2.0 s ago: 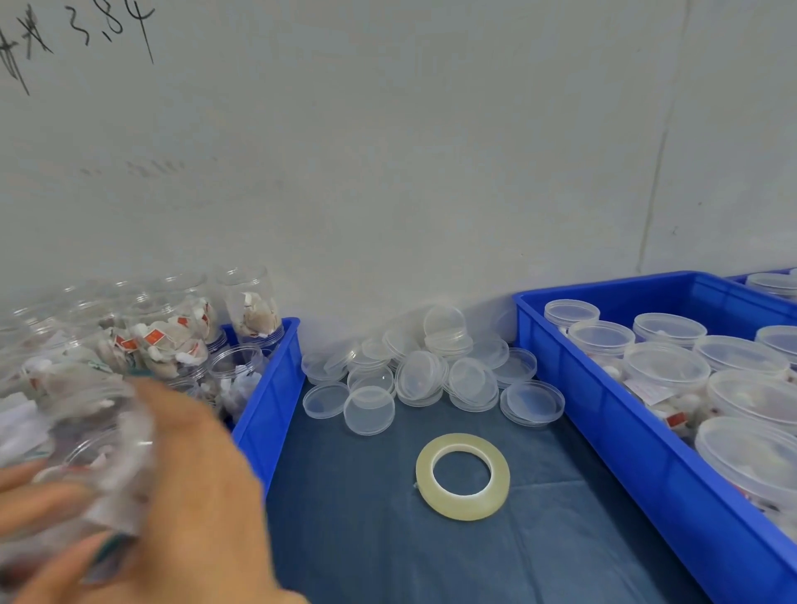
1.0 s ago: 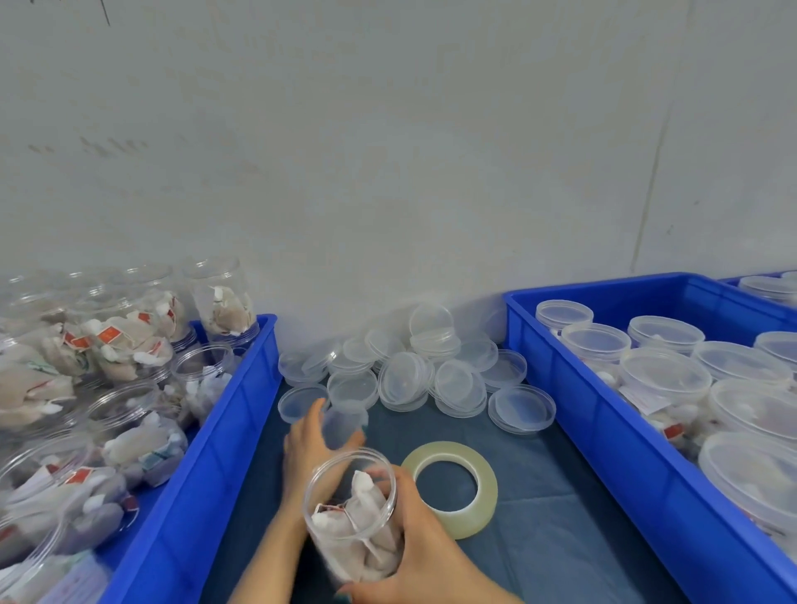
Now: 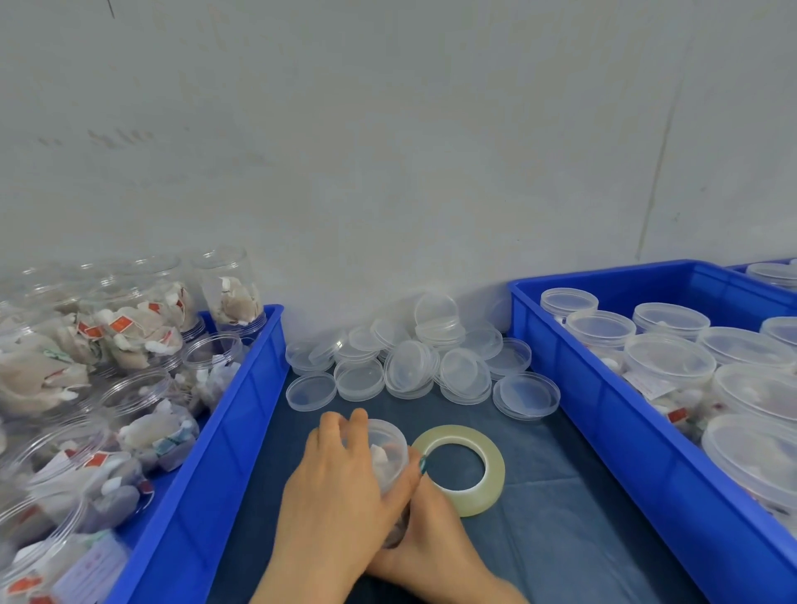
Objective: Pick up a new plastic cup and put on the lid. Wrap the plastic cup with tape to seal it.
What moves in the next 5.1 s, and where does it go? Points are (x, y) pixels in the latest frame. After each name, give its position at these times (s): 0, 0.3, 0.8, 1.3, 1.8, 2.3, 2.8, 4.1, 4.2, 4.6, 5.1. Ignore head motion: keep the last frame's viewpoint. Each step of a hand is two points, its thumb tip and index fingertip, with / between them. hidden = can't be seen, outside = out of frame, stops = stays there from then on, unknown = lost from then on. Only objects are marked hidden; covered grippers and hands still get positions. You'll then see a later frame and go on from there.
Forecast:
clear plastic cup of tea bags: (379, 488) (373, 515) (365, 513) (388, 494) (392, 482) (376, 486) stops
translucent round lid: (371, 455) (367, 460) (349, 455) (382, 459) (381, 439) (370, 440) (370, 440) (370, 440) (370, 440) (369, 441) (376, 438)
yellowish tape roll: (457, 469) (457, 469) (457, 469) (455, 467) (473, 449) (468, 433) (469, 443) (470, 422) (468, 422) (456, 428) (452, 431)
left hand: (420, 463)/(371, 395) (403, 486)/(403, 430) (369, 471)/(383, 452) (429, 492)/(410, 432) (412, 455)/(400, 413) (444, 402)/(435, 373) (418, 405)/(413, 416) (324, 469)/(331, 479) (323, 462)/(333, 469) (382, 488)/(345, 425) (354, 456)/(353, 424)
right hand: (354, 548)/(357, 474) (377, 542)/(347, 461) (360, 558)/(355, 487) (437, 536)/(444, 484) (477, 422)/(476, 446) (494, 414)/(472, 452) (450, 441)/(466, 461) (407, 453)/(467, 452) (407, 451)/(459, 448) (406, 456)/(444, 441) (405, 462)/(444, 448)

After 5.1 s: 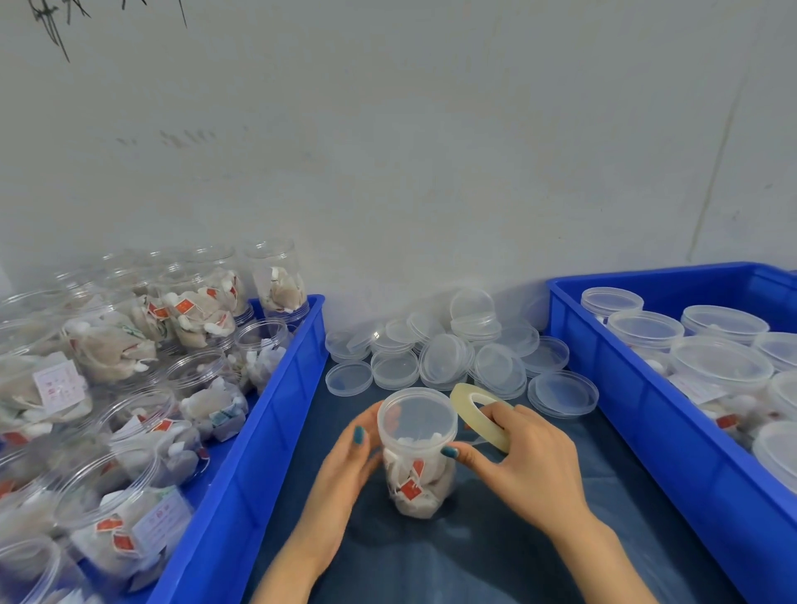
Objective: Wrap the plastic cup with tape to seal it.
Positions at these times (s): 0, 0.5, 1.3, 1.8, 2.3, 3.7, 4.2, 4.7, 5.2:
clear plastic cup of tea bags: (418, 463) (404, 472) (409, 500) (424, 471) (411, 464) (416, 469) (419, 470) (410, 475) (417, 461)
translucent round lid: (417, 418) (415, 410) (429, 422) (445, 415) (424, 407) (420, 417) (426, 426) (415, 419) (418, 418)
yellowish tape roll: (489, 418) (490, 428) (486, 467) (496, 448) (493, 442) (506, 421) (493, 421) (487, 421) (495, 408)
left hand: (395, 435)/(392, 408) (427, 456)/(414, 409) (408, 498)/(439, 464) (419, 421)/(415, 396) (450, 468)/(408, 398) (460, 469)/(411, 404) (446, 471)/(430, 399) (470, 442)/(437, 379) (464, 435)/(439, 383)
right hand: (444, 444)/(480, 435) (477, 425)/(479, 447) (466, 427)/(438, 428) (471, 437)/(450, 406) (476, 434)/(458, 406) (478, 430)/(455, 396) (462, 449)/(440, 401) (463, 454)/(439, 392) (460, 413)/(444, 367)

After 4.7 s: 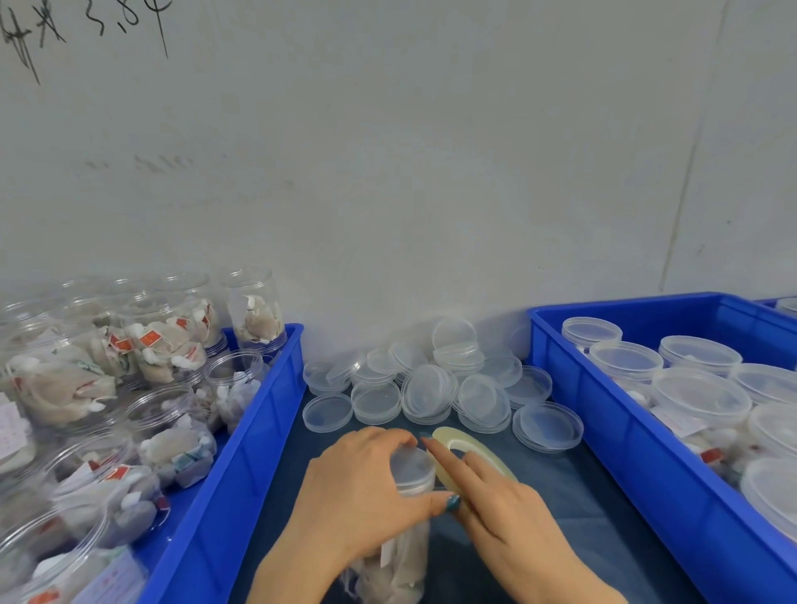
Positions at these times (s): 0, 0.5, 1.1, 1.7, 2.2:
clear plastic cup of tea bags: (394, 533) (400, 513) (391, 528) (397, 506) (739, 356)
translucent round lid: (398, 466) (401, 463) (382, 478) (391, 475) (779, 333)
yellowish tape roll: (474, 465) (481, 448) (448, 431) (457, 500) (457, 500)
left hand: (457, 489)/(421, 417) (450, 479)/(422, 421) (434, 496)/(420, 423) (434, 473)/(405, 427) (482, 522)/(478, 461)
right hand: (450, 500)/(424, 433) (445, 454)/(427, 403) (431, 452)/(400, 401) (364, 531)/(379, 429) (678, 354)/outside

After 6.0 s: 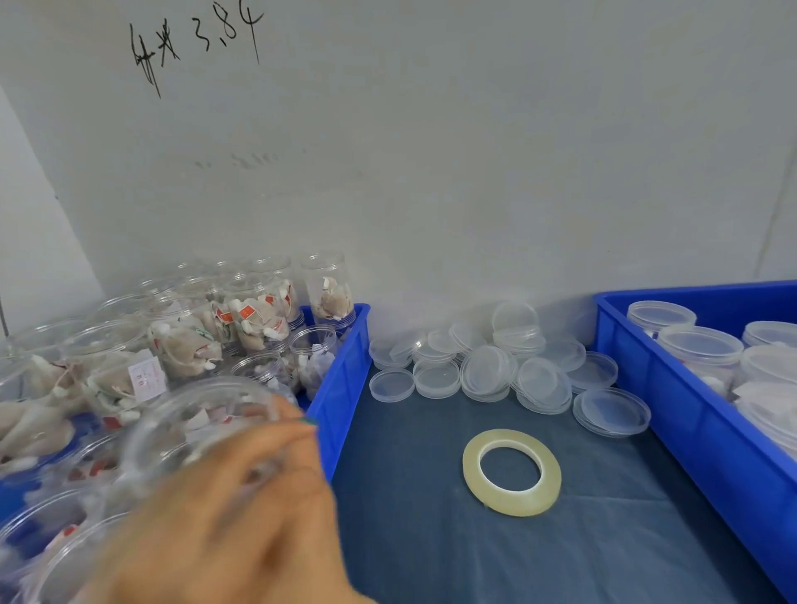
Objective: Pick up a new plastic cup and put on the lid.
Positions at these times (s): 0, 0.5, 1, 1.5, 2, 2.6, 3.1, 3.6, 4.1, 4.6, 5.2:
yellowish tape roll: (512, 471) (512, 471) (512, 471) (512, 471) (512, 471) (512, 471) (512, 471) (512, 471) (512, 471) (512, 471) (536, 435)
clear plastic cup of tea bags: hidden hidden (456, 438) (455, 438) (457, 439) (466, 445) (469, 441) (478, 456) (470, 448) (473, 464) (465, 439)
translucent round lid: (391, 385) (391, 385) (391, 385) (399, 424) (411, 401) (455, 404) (451, 389) (461, 402) (446, 406) (456, 404) (456, 394)

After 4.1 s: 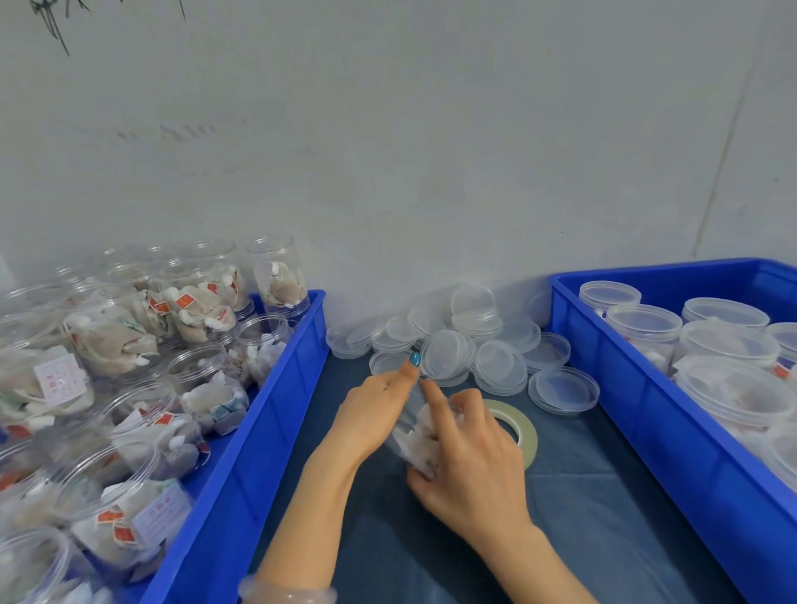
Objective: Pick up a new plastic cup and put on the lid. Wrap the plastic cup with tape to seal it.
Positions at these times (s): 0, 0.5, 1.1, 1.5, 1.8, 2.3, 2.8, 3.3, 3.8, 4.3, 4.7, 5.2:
yellowish tape roll: (493, 438) (493, 438) (485, 419) (487, 395) (483, 391) (477, 384) (477, 387) (489, 387) (490, 389) (480, 382) (479, 383) (470, 395)
clear plastic cup of tea bags: (421, 436) (421, 453) (415, 427) (408, 422) (408, 422) (408, 422) (408, 422) (408, 422) (408, 422) (408, 422) (421, 430) (416, 431)
translucent round lid: (396, 394) (402, 392) (404, 381) (401, 384) (401, 384) (401, 384) (401, 384) (401, 384) (401, 384) (401, 384) (417, 391) (410, 395)
left hand: (421, 355)/(429, 379) (428, 386)/(438, 368) (446, 392)/(438, 366) (477, 405)/(466, 369) (465, 399)/(463, 381) (455, 400)/(454, 407) (454, 410)/(431, 422) (398, 423)/(357, 455) (354, 416)/(328, 444) (401, 397)/(374, 361) (402, 404)/(405, 379) (458, 441)/(391, 371)
right hand: (414, 468)/(427, 385) (409, 484)/(407, 408) (491, 433)/(499, 431) (502, 401)/(503, 406) (492, 408)/(498, 406) (476, 409)/(481, 403) (475, 426)/(466, 401) (463, 403)/(504, 420) (457, 398)/(503, 419) (455, 385)/(488, 401) (465, 389)/(490, 401) (463, 394)/(486, 412)

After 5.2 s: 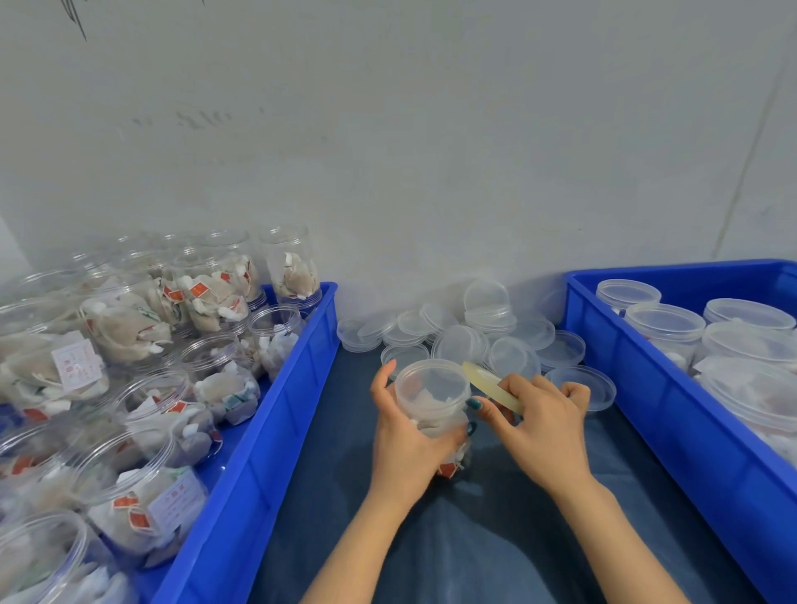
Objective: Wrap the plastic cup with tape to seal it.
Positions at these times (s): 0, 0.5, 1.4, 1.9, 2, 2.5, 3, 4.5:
yellowish tape roll: (497, 390) (512, 400) (491, 393) (509, 388) (518, 404) (504, 412) (479, 410) (506, 392)
clear plastic cup of tea bags: (436, 426) (427, 446) (450, 427) (426, 455) (433, 463) (418, 450) (406, 440) (452, 442)
translucent round lid: (432, 389) (430, 386) (433, 388) (433, 396) (442, 397) (435, 389) (414, 387) (452, 398)
left hand: (474, 437)/(407, 365) (445, 425)/(439, 398) (468, 425)/(420, 370) (442, 412)/(432, 394) (438, 411)/(450, 402) (406, 385)/(403, 356) (446, 431)/(405, 372) (491, 426)/(458, 366)
right hand: (481, 389)/(503, 408) (487, 386)/(511, 420) (469, 393)/(492, 403) (492, 402)/(499, 401) (489, 403)/(496, 406) (469, 409)/(460, 402) (472, 400)/(450, 386) (482, 407)/(457, 371)

